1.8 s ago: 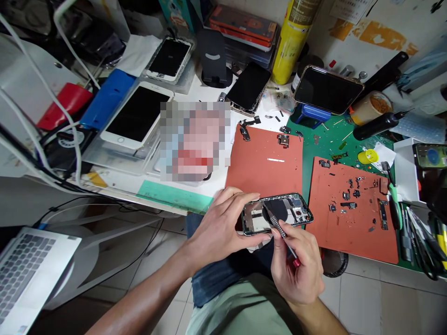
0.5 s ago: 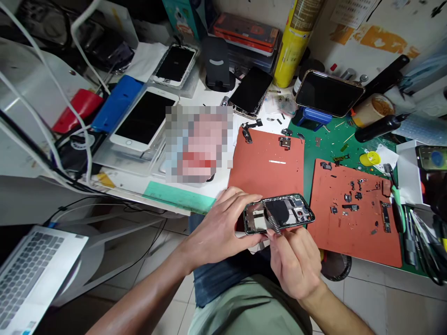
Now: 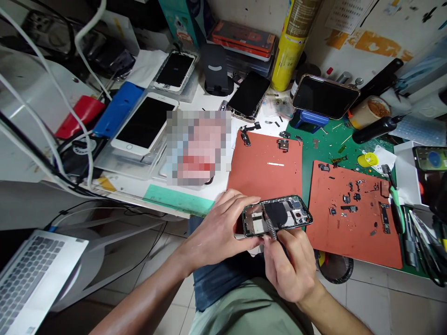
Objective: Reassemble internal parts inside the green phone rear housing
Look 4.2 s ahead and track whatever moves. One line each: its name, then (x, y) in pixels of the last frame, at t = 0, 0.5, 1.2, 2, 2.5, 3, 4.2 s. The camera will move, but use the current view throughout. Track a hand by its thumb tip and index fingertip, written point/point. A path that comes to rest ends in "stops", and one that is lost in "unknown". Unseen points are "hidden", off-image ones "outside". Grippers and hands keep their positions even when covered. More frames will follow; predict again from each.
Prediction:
silver screwdriver with red cap: (273, 234) (273, 234) (276, 234) (276, 236) (306, 231) (313, 231) (306, 240)
left hand: (256, 234)/(261, 203) (254, 234)/(261, 200) (255, 235)/(262, 198) (255, 235)/(263, 197) (261, 241)/(265, 205) (265, 202)/(267, 206) (262, 241)/(271, 209)
right hand: (268, 243)/(265, 243) (267, 244)/(265, 243) (269, 241)/(268, 246) (269, 238)/(269, 245) (302, 234)/(313, 235) (315, 229)/(322, 232) (300, 241)/(316, 244)

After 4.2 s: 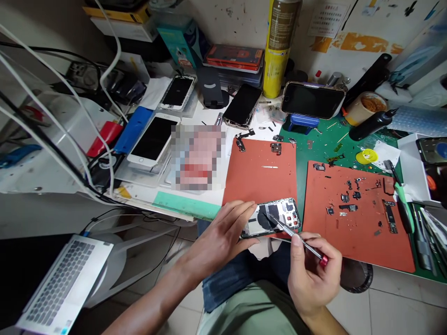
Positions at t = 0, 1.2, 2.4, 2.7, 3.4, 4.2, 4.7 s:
silver screwdriver with red cap: (298, 240) (283, 235) (277, 227) stops
left hand: (257, 242)/(262, 210) (258, 237)/(258, 209) (258, 235)/(258, 211) (257, 234)/(257, 213) stops
right hand: (293, 241)/(307, 244) (276, 234)/(282, 240) (274, 231)/(272, 233) (275, 231)/(274, 233) (273, 234)/(272, 233) (274, 233)/(274, 237) (275, 232)/(273, 237)

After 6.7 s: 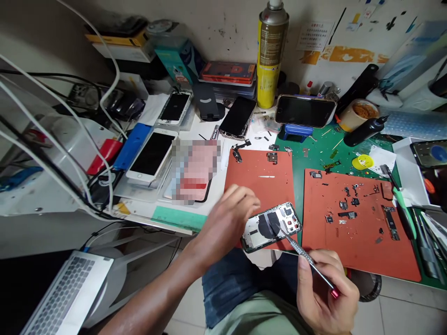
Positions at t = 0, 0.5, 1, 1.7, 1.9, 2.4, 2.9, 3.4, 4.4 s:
silver screwdriver with red cap: (307, 258) (304, 257) (309, 259) (297, 244) (294, 242) (289, 242) (284, 237) stops
left hand: (257, 204)/(260, 209) (255, 179)/(259, 183) (249, 191)/(257, 188) (264, 249)/(268, 223) (265, 250)/(267, 223) (265, 250)/(268, 220) (269, 260)/(269, 224) (271, 266)/(267, 224) (261, 248)/(265, 222)
right hand: (300, 256)/(309, 271) (299, 260)/(311, 271) (304, 260)/(317, 271) (290, 241)/(298, 247) (287, 240)/(295, 247) (281, 241)/(284, 244) (278, 239)/(282, 247) (276, 238)/(279, 251) (279, 241)/(280, 250)

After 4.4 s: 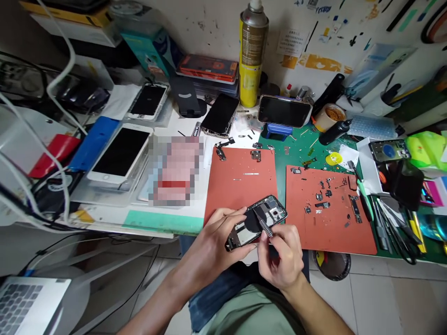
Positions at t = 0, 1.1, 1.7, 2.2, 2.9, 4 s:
silver screwdriver with red cap: (269, 233) (278, 239) (276, 234) (274, 235) (274, 234) (284, 235)
left hand: (247, 244)/(250, 219) (251, 244)/(253, 217) (252, 243)/(254, 217) (252, 243)/(253, 217) (251, 244)/(252, 217) (249, 234)/(254, 217)
right hand: (264, 235)/(265, 242) (272, 237)/(277, 243) (271, 234)/(276, 238) (269, 235)/(272, 239) (269, 236)/(272, 238) (280, 241)/(292, 242)

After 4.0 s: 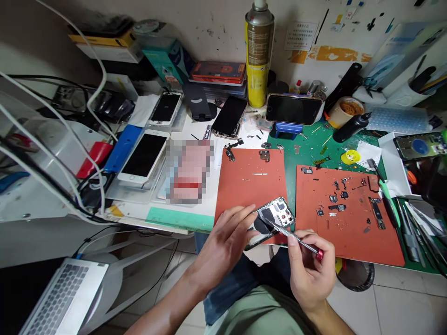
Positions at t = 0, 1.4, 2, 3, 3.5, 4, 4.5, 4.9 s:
silver screwdriver with red cap: (293, 237) (302, 238) (292, 232) (285, 230) (285, 232) (284, 234) (287, 235) (288, 234)
left hand: (257, 234)/(262, 217) (262, 249)/(263, 217) (258, 243)/(263, 215) stops
right hand: (289, 243)/(301, 245) (296, 240)/(307, 239) (284, 231)/(292, 235) (280, 232)/(281, 236) (278, 232)/(279, 233) (278, 233)/(279, 234) (279, 231)/(281, 231) (280, 230)/(281, 229)

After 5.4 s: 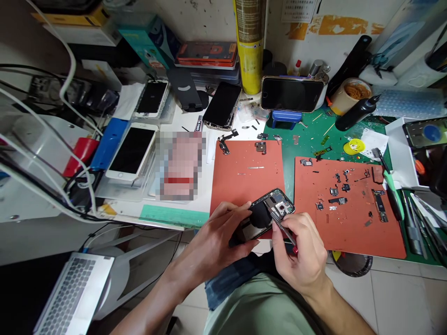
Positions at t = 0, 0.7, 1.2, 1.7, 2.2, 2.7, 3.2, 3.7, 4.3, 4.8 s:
silver screwdriver with red cap: (284, 232) (285, 231) (289, 233) (289, 230) (287, 228) (285, 230) (292, 231) (298, 232) (306, 230) (309, 232)
left hand: (254, 239)/(257, 211) (254, 240)/(256, 210) (254, 240)/(258, 213) (254, 237)/(258, 212) (253, 238)/(258, 213) (255, 239)/(258, 212) (256, 239)/(258, 213) (259, 213)/(263, 214) (251, 174)/(254, 176) (263, 226)/(265, 201)
right hand: (276, 227)/(278, 227) (278, 228)/(279, 228) (285, 230)/(287, 230) (283, 228)/(287, 229) (282, 228)/(285, 227) (279, 229)/(282, 227) (287, 233)/(292, 231) (295, 233)/(299, 233) (302, 229)/(306, 228) (300, 230)/(306, 228)

